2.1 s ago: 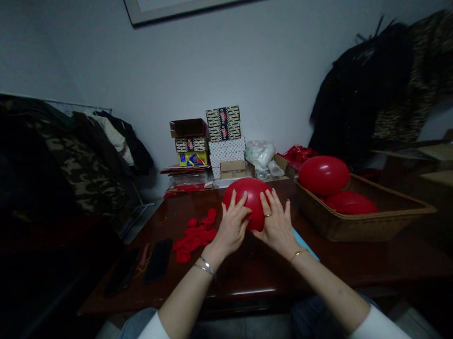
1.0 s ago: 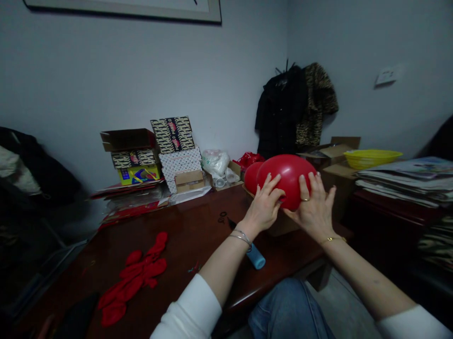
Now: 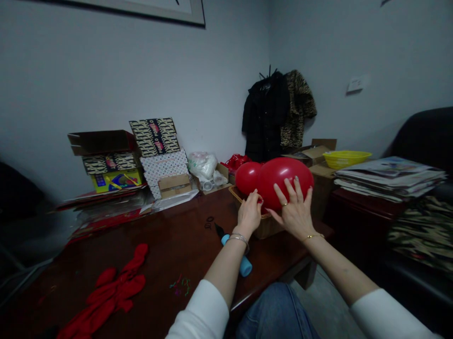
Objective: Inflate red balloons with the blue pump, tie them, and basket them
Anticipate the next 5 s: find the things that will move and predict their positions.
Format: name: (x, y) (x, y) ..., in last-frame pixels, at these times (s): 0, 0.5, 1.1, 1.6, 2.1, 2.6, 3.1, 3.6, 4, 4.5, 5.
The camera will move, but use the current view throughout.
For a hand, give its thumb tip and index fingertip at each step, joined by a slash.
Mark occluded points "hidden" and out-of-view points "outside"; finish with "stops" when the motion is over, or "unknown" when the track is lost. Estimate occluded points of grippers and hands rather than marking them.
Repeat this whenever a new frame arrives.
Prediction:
large red balloon: (285, 183) (276, 185) (274, 186) (274, 187) (276, 186) (277, 186) (278, 186) stops
left hand: (260, 203)/(264, 197) (257, 212)/(256, 206) (261, 198)/(248, 183) (254, 197)/(242, 186) (256, 199)/(244, 184) unknown
right hand: (273, 208)/(277, 185) (272, 200)/(289, 176) (273, 198)/(283, 178) (269, 205)/(273, 185) (271, 204)/(278, 183) unknown

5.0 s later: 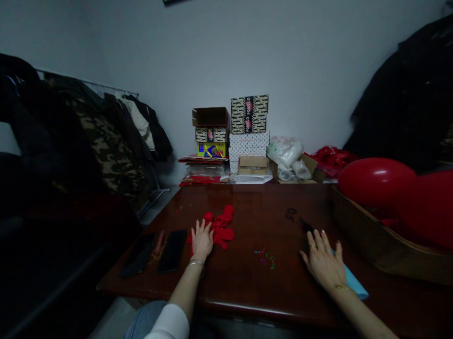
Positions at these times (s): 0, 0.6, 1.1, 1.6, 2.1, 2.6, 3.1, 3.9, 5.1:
blue hand pump: (340, 271) (333, 258) (299, 248) (274, 251) (276, 254) (275, 256) (274, 258) (269, 254) (260, 253)
small red balloon: hidden (209, 227) (213, 227) (221, 231) (222, 231) (223, 231) (223, 234) (224, 229) (224, 221)
left hand: (211, 231)/(210, 223) (212, 233)/(213, 229) (214, 230)/(216, 227) (225, 233)/(228, 229) (231, 239)/(235, 234) (236, 242)/(241, 239) (240, 247)/(247, 241) (228, 223)/(240, 225) (233, 218)/(238, 220)
right hand: (305, 250)/(309, 233) (323, 256)/(329, 245) (302, 253)/(299, 237) (280, 258)/(273, 239) (282, 262)/(274, 243) (283, 264)/(273, 245) (283, 267)/(273, 247) (277, 263)/(270, 243) (270, 266)/(266, 245)

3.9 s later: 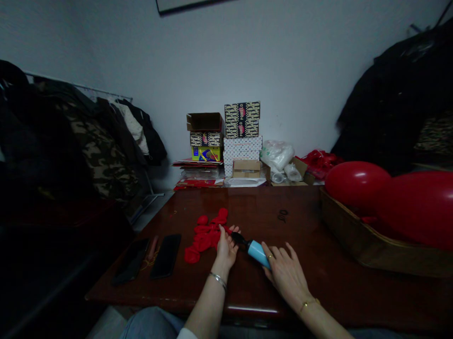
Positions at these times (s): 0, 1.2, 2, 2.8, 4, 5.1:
blue hand pump: (261, 254) (253, 254) (266, 269) (258, 258) (262, 269) (260, 271)
small red balloon: (218, 232) (218, 224) (206, 211) (214, 215) (212, 215) (208, 221)
left hand: (222, 225)/(234, 227) (227, 221)/(231, 222) (215, 212)/(222, 219) (226, 217)/(231, 225) (226, 220)/(228, 225) (217, 220)/(221, 226)
right hand: (268, 262)/(262, 244) (262, 265)/(258, 246) (274, 281)/(271, 259) (265, 268)/(264, 250) (269, 281)/(268, 259) (268, 286)/(268, 262)

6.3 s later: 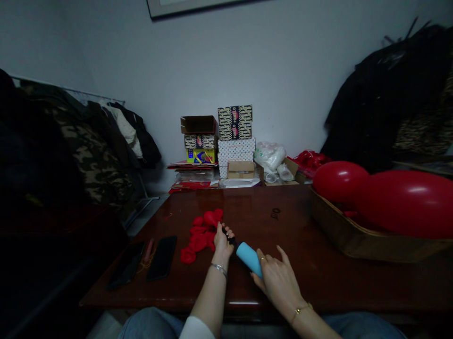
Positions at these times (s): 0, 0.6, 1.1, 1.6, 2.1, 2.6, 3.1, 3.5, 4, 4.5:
blue hand pump: (250, 259) (259, 265) (244, 254) (256, 269) (253, 261) (245, 255) (262, 270) (255, 262) (246, 256) (261, 273)
left hand: (219, 222)/(223, 226) (218, 220)/(222, 226) (219, 221)/(223, 227) (209, 217)/(215, 225) (219, 220)/(222, 227) (220, 219)/(224, 226) (214, 216)/(217, 222) (219, 221)/(221, 227) (222, 221)/(225, 229) (214, 217)/(217, 223)
right hand: (256, 271)/(257, 251) (266, 277)/(265, 257) (251, 265)/(253, 248) (263, 282)/(262, 262) (259, 273)/(259, 253) (250, 267)/(253, 248) (271, 284)/(268, 262) (261, 273)/(261, 254) (252, 267)/(253, 248) (269, 286)/(266, 265)

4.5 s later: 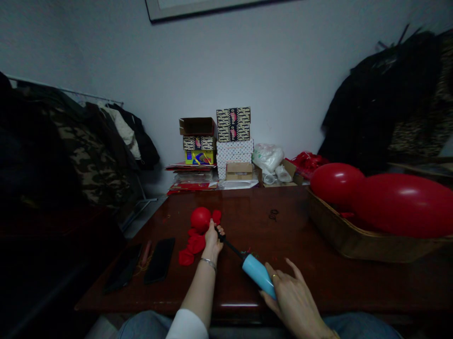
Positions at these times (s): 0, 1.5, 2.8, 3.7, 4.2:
blue hand pump: (259, 274) (263, 272) (262, 272) (242, 254) (254, 271)
right hand: (267, 287)/(264, 266) (270, 284)/(268, 264) (269, 285)/(267, 264) (245, 264)/(250, 249) (259, 283)/(261, 265)

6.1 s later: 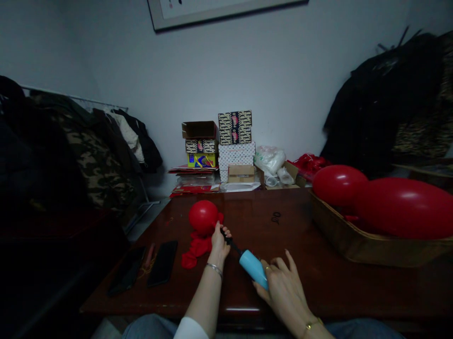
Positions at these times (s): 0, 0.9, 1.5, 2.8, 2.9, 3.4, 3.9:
blue hand pump: (254, 268) (260, 279) (250, 263) (247, 262) (245, 257) (249, 265) (258, 275)
small red balloon: (203, 218) (201, 218) (213, 218) (208, 217) (211, 219) (206, 220) (204, 219)
right hand: (257, 278)/(260, 264) (265, 293)/(265, 277) (253, 272)/(257, 264) (250, 272)/(254, 261) (248, 268)/(253, 258) (252, 275)/(254, 261) (261, 286)/(262, 270)

